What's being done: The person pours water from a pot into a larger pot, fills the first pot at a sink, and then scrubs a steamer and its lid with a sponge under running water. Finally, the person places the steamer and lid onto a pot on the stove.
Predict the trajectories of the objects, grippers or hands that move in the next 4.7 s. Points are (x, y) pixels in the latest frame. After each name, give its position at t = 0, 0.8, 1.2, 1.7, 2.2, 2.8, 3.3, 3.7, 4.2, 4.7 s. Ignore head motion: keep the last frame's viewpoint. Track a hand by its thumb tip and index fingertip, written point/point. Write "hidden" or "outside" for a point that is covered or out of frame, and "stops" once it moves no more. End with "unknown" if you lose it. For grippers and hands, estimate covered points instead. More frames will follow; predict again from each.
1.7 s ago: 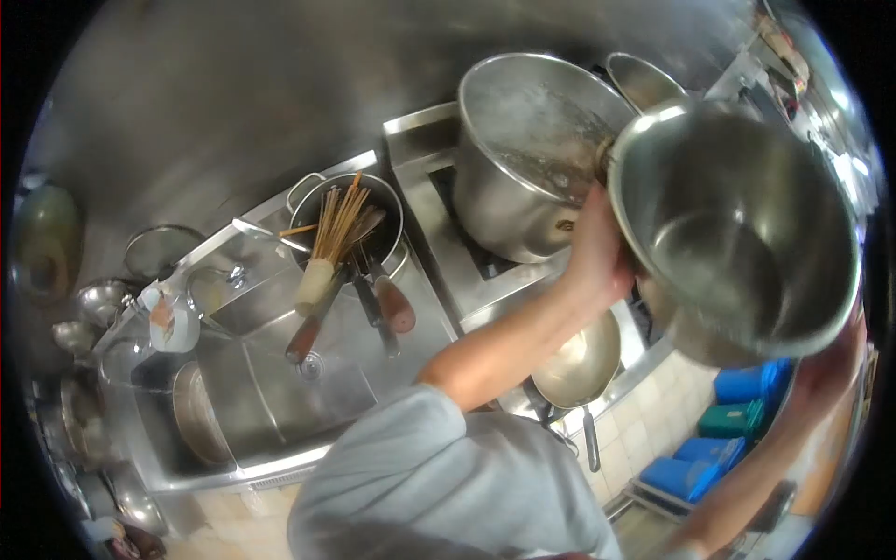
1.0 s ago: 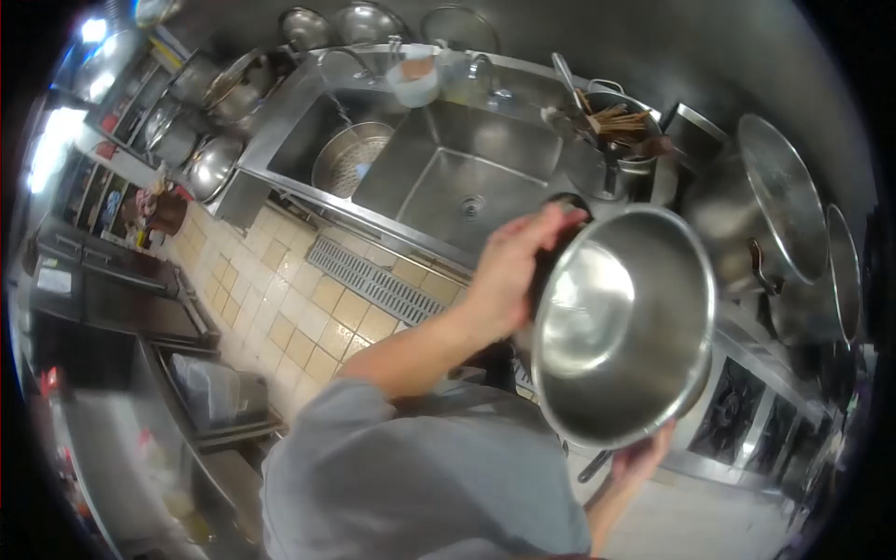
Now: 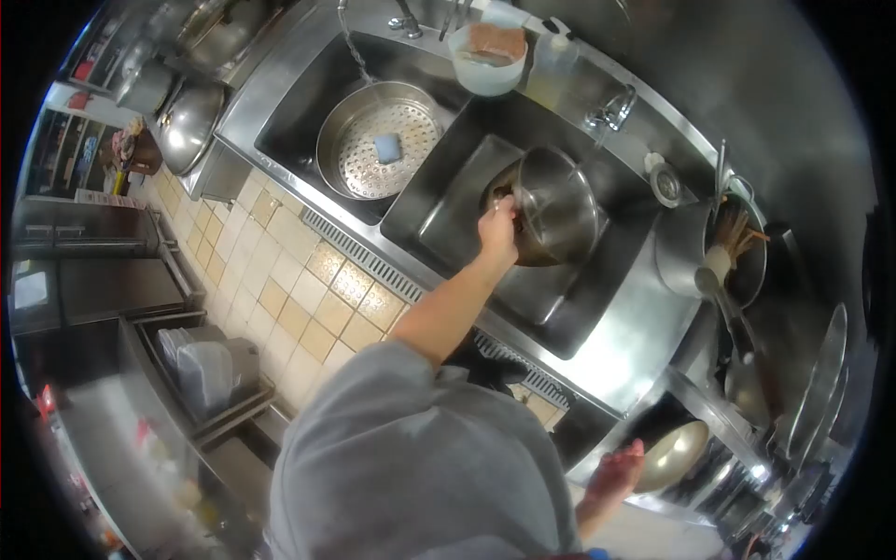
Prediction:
small steel pot with side handles: (546, 207) (521, 207) stops
blue sponge with green scouring side: (388, 147) (388, 147) (388, 147) (388, 147) (388, 147) (388, 147) (388, 147) (386, 143) (418, 113) (411, 112)
left hand: (510, 200)/(512, 204) (345, 381)/(331, 368) (319, 425)/(322, 427) (251, 345)/(257, 342) (203, 232)/(208, 222) (243, 130)/(249, 126) (329, 112)/(324, 105) (335, 113)/(336, 107) stops
right hand: (630, 457)/(638, 442) (561, 415)/(561, 398) (549, 429)/(545, 419) (351, 369)/(352, 364) (353, 257)/(353, 253) (340, 79)/(341, 76) (355, 50)/(360, 54) (369, 137)/(372, 124) (400, 109)/(408, 93) (393, 108)/(398, 103)

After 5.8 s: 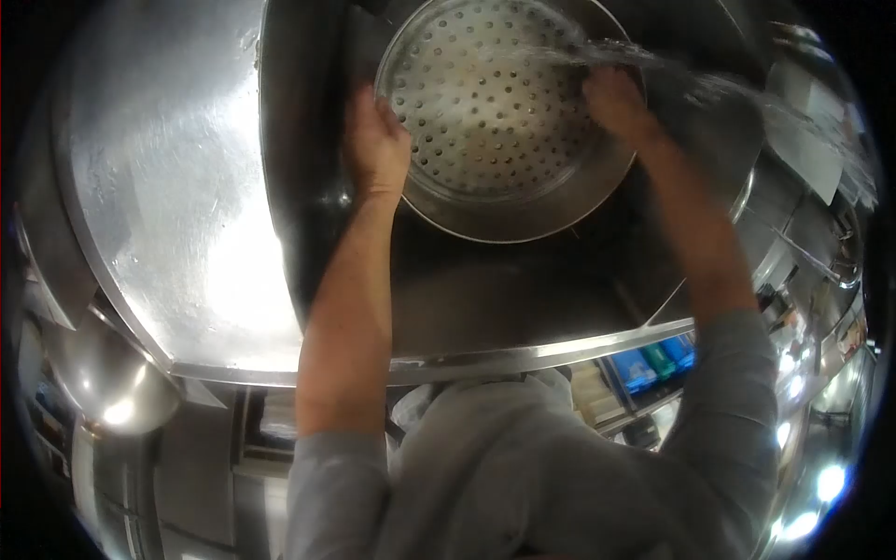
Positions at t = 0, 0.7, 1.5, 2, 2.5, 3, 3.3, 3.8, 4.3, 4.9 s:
perforated steel steamer with black handles: (508, 112) (512, 112) (520, 105) (549, 130) (603, 144) (599, 159) (556, 134) (644, 217) (503, 131) (539, 127)
blue sponge with green scouring side: hidden (453, 195) (643, 196) (694, 288) (682, 271) (625, 221) (618, 219) (695, 234) (672, 123) (668, 51)
left hand: (386, 100)/(366, 83) (384, 103)/(373, 83) (625, 202)/(633, 159) (624, 301)/(623, 284) (804, 128)/(759, 90) unknown
right hand: (587, 99)/(582, 90) (463, 199)/(465, 192) (663, 216)/(668, 197) (717, 317)/(729, 298) (714, 312)/(727, 292) (675, 275)/(681, 235) (660, 275)/(671, 235) (739, 298)/(758, 259) (750, 189)/(748, 127) (742, 114)/(710, 63)

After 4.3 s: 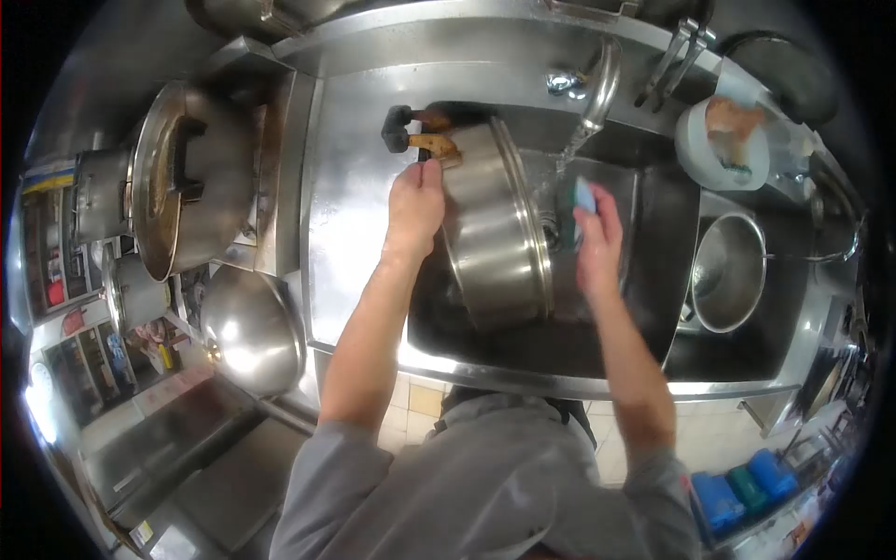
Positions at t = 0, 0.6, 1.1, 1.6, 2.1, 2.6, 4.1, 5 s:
perforated steel steamer with black handles: (493, 227) (521, 231) (558, 253) (496, 233) (502, 223) (507, 226) (539, 246) (534, 231)
blue sponge with green scouring side: (578, 206) (583, 170) (653, 282) (561, 142) (542, 135) (526, 220) (621, 322) (614, 310)
left hand: (432, 160)/(439, 173) (445, 125)/(455, 128) (469, 292)/(487, 239) (385, 202)/(373, 207) (388, 200)/(369, 199) (388, 195)/(367, 194) (407, 244)/(412, 245) (415, 273)/(417, 264)
right hand: (577, 209)/(579, 184) (584, 180)/(588, 164) (657, 287)/(657, 257) (556, 150)/(560, 131) (532, 152)/(542, 134) (533, 237)/(537, 217) (622, 318)/(624, 313) (611, 321)/(623, 293)

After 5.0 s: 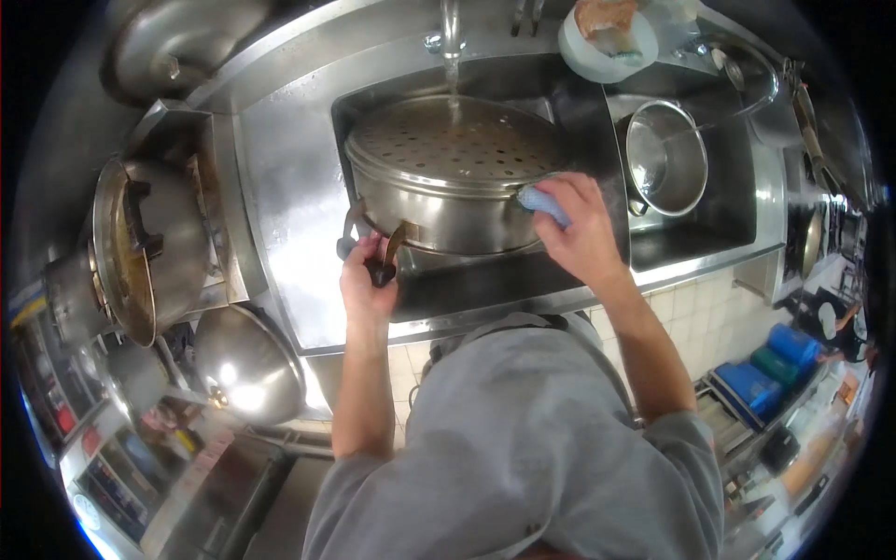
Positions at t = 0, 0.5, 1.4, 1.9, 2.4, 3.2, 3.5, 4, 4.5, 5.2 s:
perforated steel steamer with black handles: (456, 172) (461, 173) (460, 170) (452, 168) (501, 128) (482, 153) (492, 155) (483, 148) (480, 143) (486, 157)
blue sponge with green scouring side: (542, 203) (531, 211) (586, 159) (585, 174) (574, 151) (577, 174) (577, 163) (573, 157) (573, 161) (582, 170)
left hand: (365, 245)/(364, 238) (368, 246)/(364, 241) (362, 236)/(365, 233) (349, 219)/(357, 214) (428, 150)/(456, 148) (406, 118)/(409, 122) (477, 83)/(463, 69) (442, 114)/(439, 125) (442, 115)/(433, 121) (435, 133)/(443, 136)
right hand: (543, 214)/(542, 185) (540, 220)/(533, 196) (591, 173)/(587, 151) (589, 181)/(586, 164) (577, 163)/(578, 144) (576, 182)/(576, 163) (574, 169)/(571, 155) (571, 164)/(566, 150) (569, 165)/(562, 154) (577, 176)/(573, 159)

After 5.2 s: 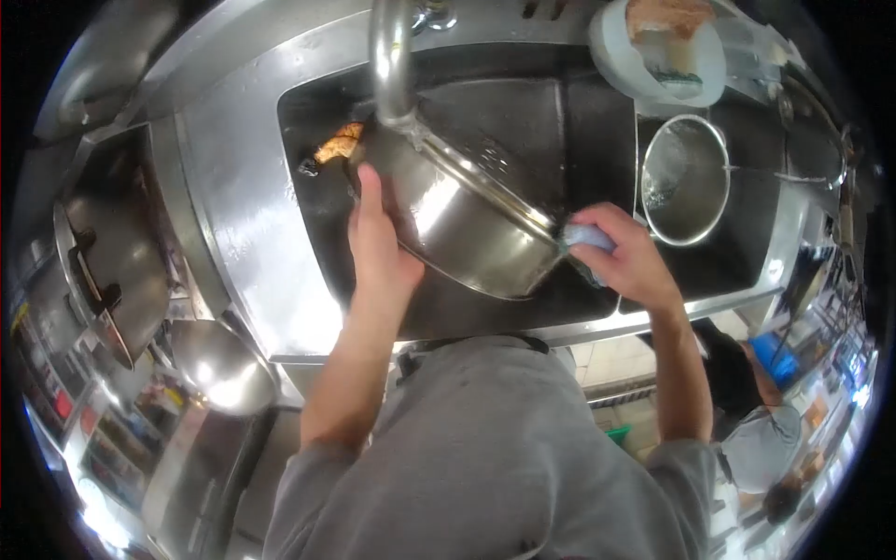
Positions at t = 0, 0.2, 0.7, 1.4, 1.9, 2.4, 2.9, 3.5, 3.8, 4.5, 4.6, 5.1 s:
perforated steel steamer with black handles: (462, 204) (464, 201) (444, 194) (434, 199) (441, 201) (447, 194) (464, 193) (473, 197) (467, 189) (475, 190) (477, 179) (491, 180)
blue sponge with green scouring side: (585, 238) (590, 231) (529, 226) (481, 201) (357, 111) (548, 229) (563, 231) (570, 230) (561, 232) (570, 220) (581, 211) (698, 30)
left hand: (394, 173)/(408, 165) (381, 156)/(400, 157) (367, 176)/(381, 186) (364, 171)/(376, 182) (366, 171)/(380, 178) (358, 147)/(374, 151) (359, 127)/(382, 123) (379, 161)/(417, 150) (363, 104)/(340, 95) (499, 344)/(506, 336) (501, 337)/(505, 324) (475, 250)/(438, 231)
right hand: (577, 246)/(578, 220) (584, 239)/(584, 216) (532, 235)/(527, 213) (491, 217)/(492, 194) (374, 121)/(379, 103) (539, 231)/(537, 198) (561, 245)/(568, 217) (568, 240)/(573, 212) (556, 244)/(560, 217) (568, 231)/(568, 208) (577, 223)/(579, 199) (725, 54)/(744, 30)

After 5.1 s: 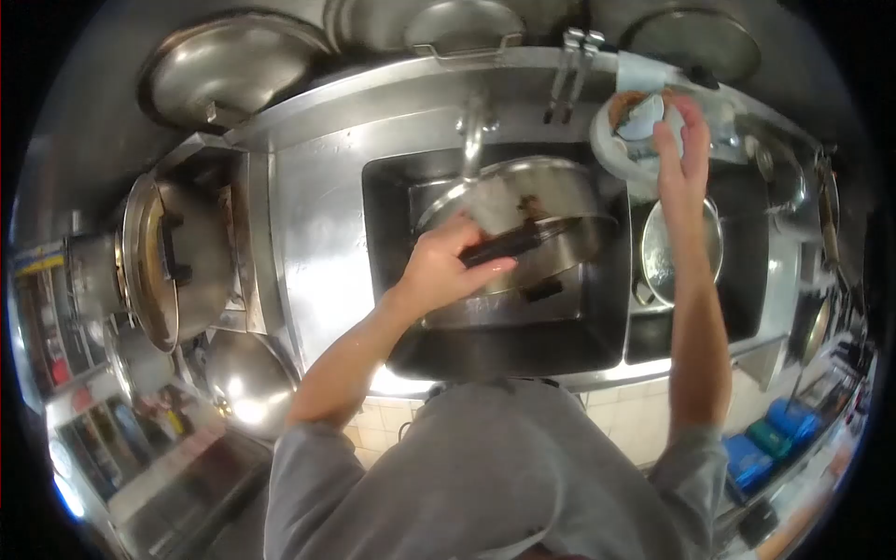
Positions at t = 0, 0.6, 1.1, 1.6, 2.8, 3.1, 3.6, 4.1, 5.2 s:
perforated steel steamer with black handles: (518, 227) (450, 281) (481, 249) (502, 259) (475, 311) (385, 334) (263, 337) hidden (138, 294)
left hand: (506, 272)/(483, 258) (409, 224)/(391, 217) (485, 192)/(459, 183) (508, 201)/(494, 177) (347, 478)/(314, 474) (243, 448)/(215, 431) (126, 343)/(127, 320) unknown
right hand: (657, 128)/(673, 106) (429, 154)/(426, 151) (509, 191)/(502, 193) (576, 308)/(574, 298) (595, 328)/(602, 304) (553, 355)/(558, 342) (535, 398)/(544, 381) unknown

